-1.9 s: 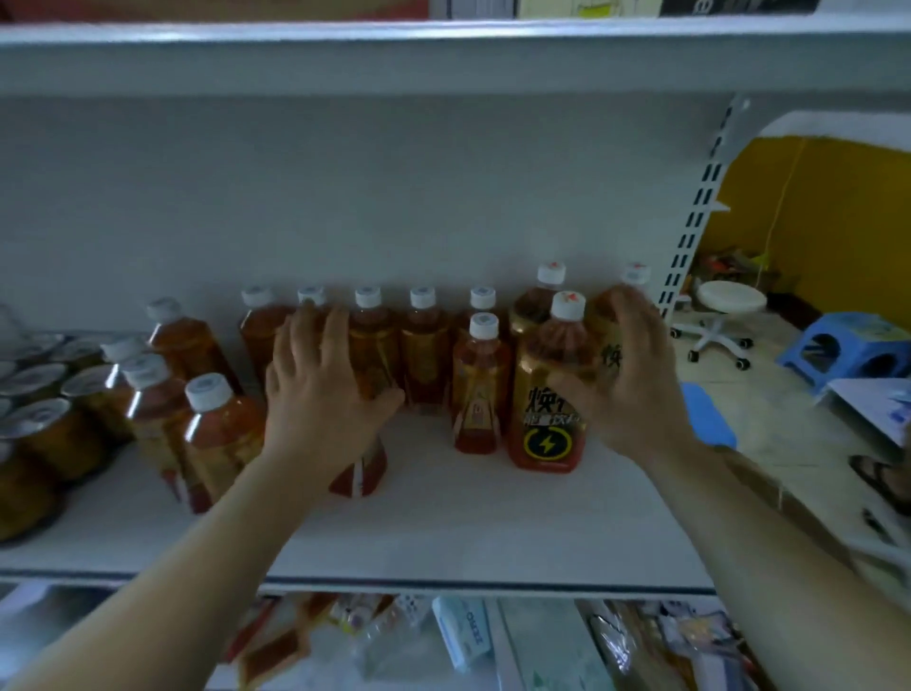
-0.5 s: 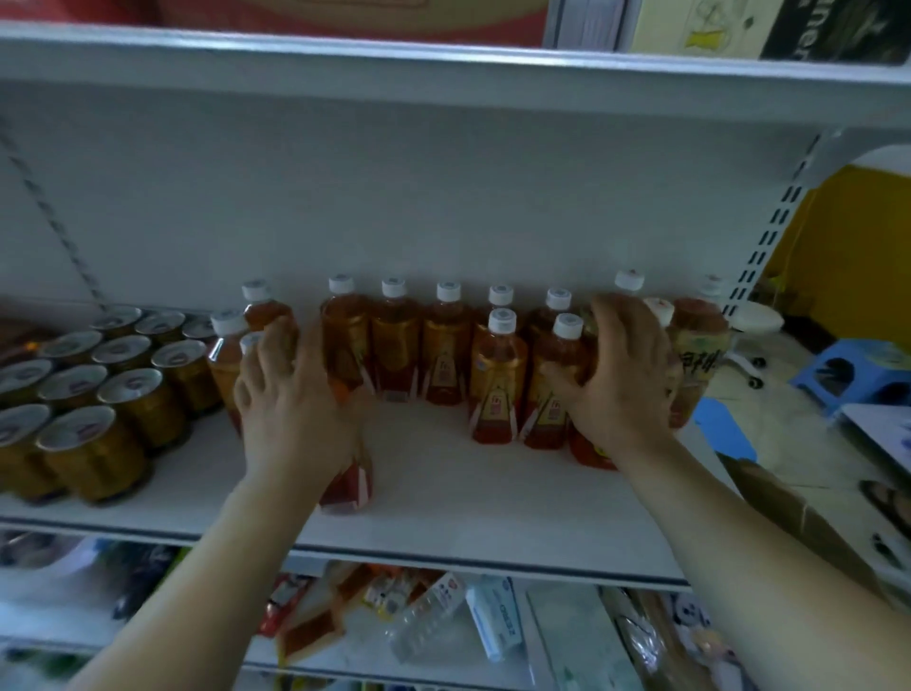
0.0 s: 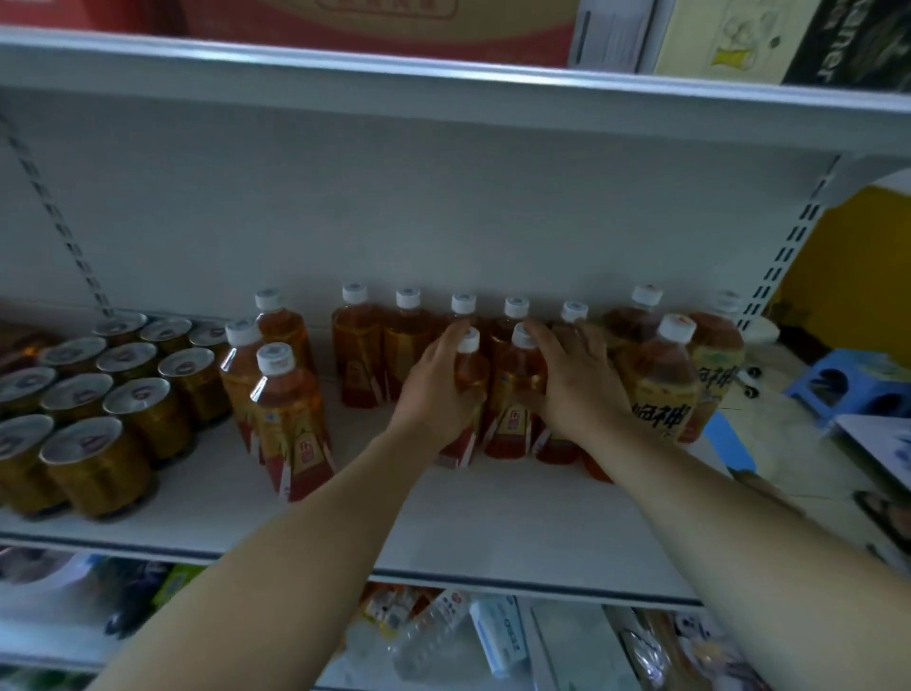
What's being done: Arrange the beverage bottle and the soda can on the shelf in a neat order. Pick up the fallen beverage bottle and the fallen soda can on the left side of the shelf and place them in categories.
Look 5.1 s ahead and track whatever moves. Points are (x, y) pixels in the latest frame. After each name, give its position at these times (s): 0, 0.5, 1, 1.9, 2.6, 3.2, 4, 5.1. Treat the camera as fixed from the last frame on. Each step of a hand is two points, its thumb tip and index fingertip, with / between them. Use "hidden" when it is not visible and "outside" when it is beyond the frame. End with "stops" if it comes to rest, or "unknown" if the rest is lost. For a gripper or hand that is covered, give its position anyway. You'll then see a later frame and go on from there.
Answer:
small amber drink bottle: (292, 423) (293, 423) (407, 390) (401, 380) stops
small amber drink bottle: (243, 382) (243, 382) (243, 382) (331, 400) (343, 370) stops
small amber drink bottle: (280, 328) (280, 328) (280, 328) (280, 328) (279, 355) (318, 444) (579, 436) hidden
left hand: (480, 385)/(459, 315) (305, 412)/(229, 349) (409, 398)/(387, 331) (356, 419)/(323, 365) (284, 351)/(226, 314) (336, 471)/(299, 407) (591, 476)/(557, 400) outside
right hand: (517, 382)/(531, 313) (429, 371)/(457, 291) (456, 370)/(456, 300) (444, 374)/(459, 298) (439, 373)/(459, 300) (472, 361)/(481, 297) (648, 360)/(671, 308) outside

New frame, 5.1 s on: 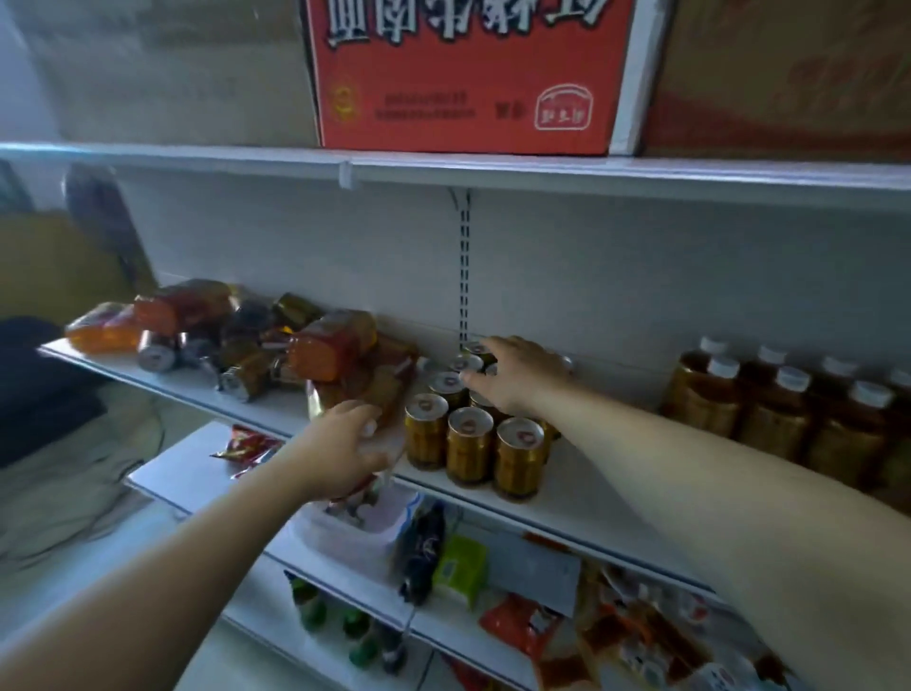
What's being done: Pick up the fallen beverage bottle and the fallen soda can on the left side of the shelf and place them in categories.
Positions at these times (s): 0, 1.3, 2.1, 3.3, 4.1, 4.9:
large energy drink bottle: (332, 346) (279, 315) (330, 359) (591, 395) (589, 384) (607, 392)
gold soda can: hidden (246, 353) (348, 354) (480, 351) (486, 322) (483, 324)
left hand: (393, 454)/(382, 406) (241, 353)/(237, 331) (342, 340)/(344, 303) (499, 344)/(483, 327) (494, 338)/(478, 306) (542, 337)/(533, 297)
right hand: (457, 369)/(481, 332) (298, 309)/(356, 287) (373, 379)/(489, 344) (560, 425)/(636, 378) (568, 415)/(640, 373) (581, 420)/(660, 370)

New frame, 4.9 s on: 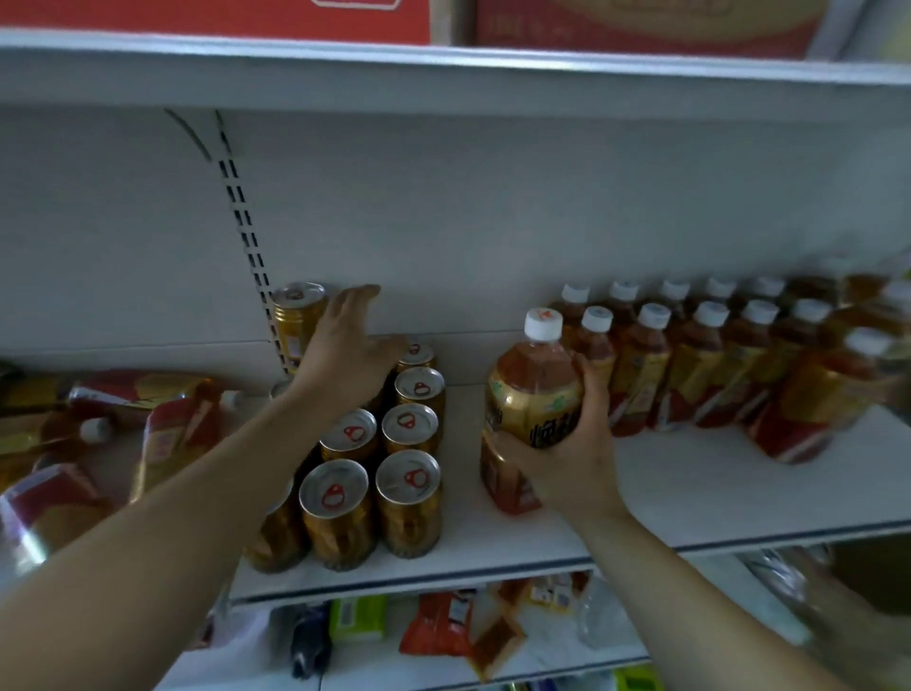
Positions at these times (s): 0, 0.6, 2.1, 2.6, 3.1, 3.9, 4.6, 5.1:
large energy drink bottle: (531, 413) (891, 440) (910, 351) outside stops
left hand: (404, 335)/(376, 279) (732, 477)/(673, 435) (748, 473)/(679, 431) (685, 480)/(641, 415) outside outside outside outside
right hand: (488, 435)/(563, 350) (873, 454)/outside (894, 359)/outside (794, 337)/(792, 293) outside/(86, 415) outside outside outside

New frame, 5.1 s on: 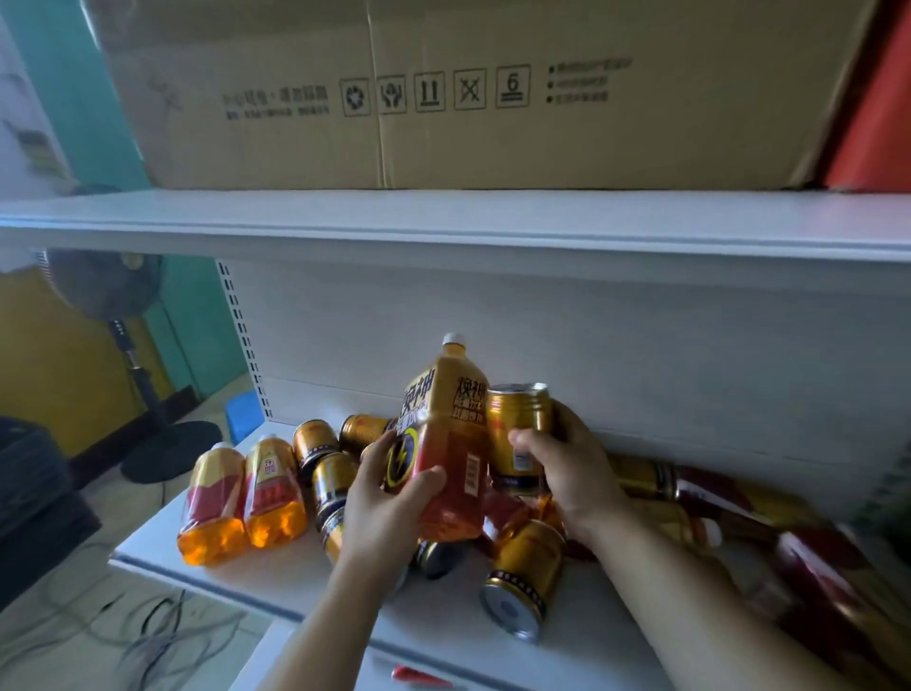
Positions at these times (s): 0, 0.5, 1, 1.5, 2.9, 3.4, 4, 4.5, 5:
large energy drink bottle: (444, 442) (594, 494) hidden hidden outside outside hidden hidden hidden
gold soda can: (518, 432) (741, 548) hidden hidden outside outside stops
left hand: (436, 472)/(407, 428) (548, 594)/(558, 470) unknown
right hand: (503, 433)/(507, 410) (704, 525)/(713, 474) unknown

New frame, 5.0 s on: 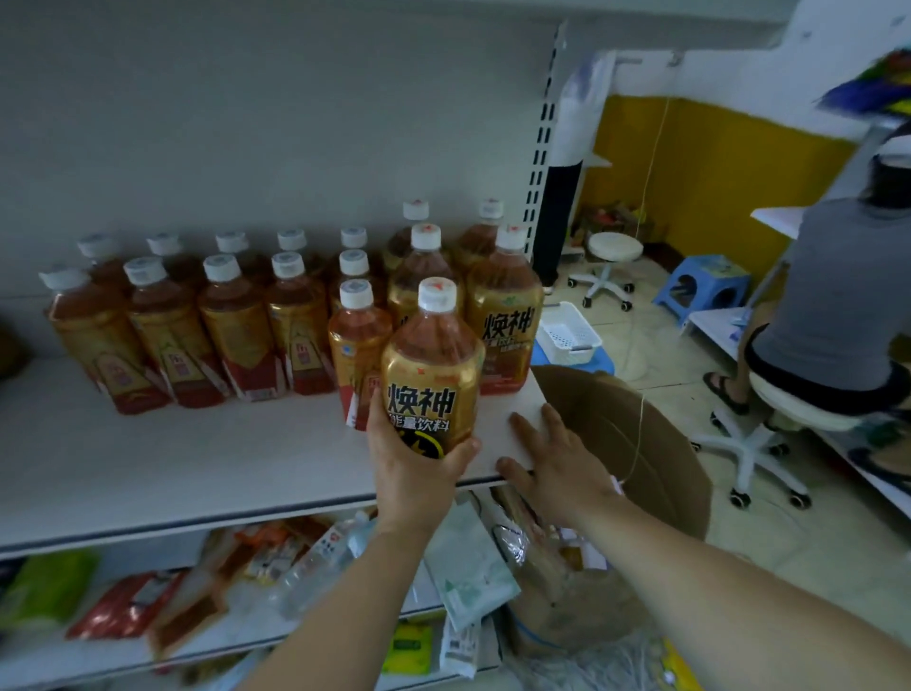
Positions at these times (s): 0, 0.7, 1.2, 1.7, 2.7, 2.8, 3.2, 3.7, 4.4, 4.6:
large energy drink bottle: (431, 378) (444, 357) (439, 355) (442, 348) stops
left hand: (483, 440)/(389, 378) (481, 414)/(397, 378) (472, 408)/(387, 381) (418, 385)/(344, 372) (444, 405)/(328, 344) (440, 407)/(334, 341) (329, 398)/(316, 338) outside outside outside
right hand: (497, 455)/(515, 408) (498, 456)/(513, 408) (497, 458)/(512, 408) (496, 454)/(511, 409) (482, 441)/(502, 397) (481, 442)/(501, 399) (416, 293)/(456, 235) outside outside outside

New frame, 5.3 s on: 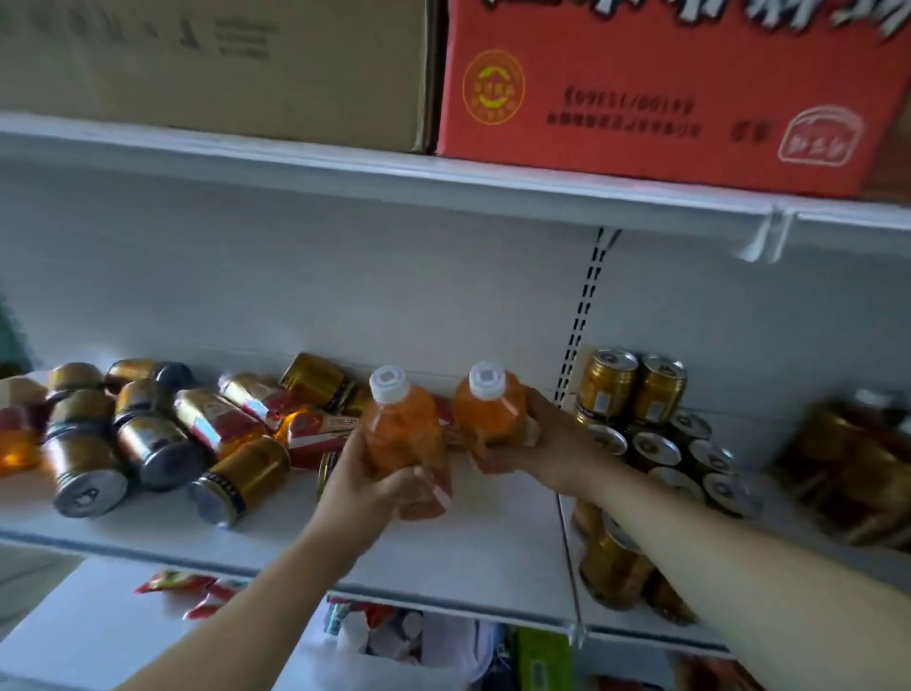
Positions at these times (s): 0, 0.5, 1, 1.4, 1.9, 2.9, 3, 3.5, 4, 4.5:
small amber drink bottle: (406, 445) (624, 462) outside outside outside outside outside outside hidden hidden
small amber drink bottle: (491, 416) (793, 486) outside outside outside outside outside outside hidden hidden
left hand: (438, 473)/(410, 424) (608, 434)/(611, 421) outside outside outside outside outside outside outside/(790, 566) (472, 608)/(424, 518)
right hand: (475, 454)/(485, 392) (818, 467)/(741, 449) outside outside outside outside outside outside (861, 514)/(822, 446) (497, 474)/(501, 426)

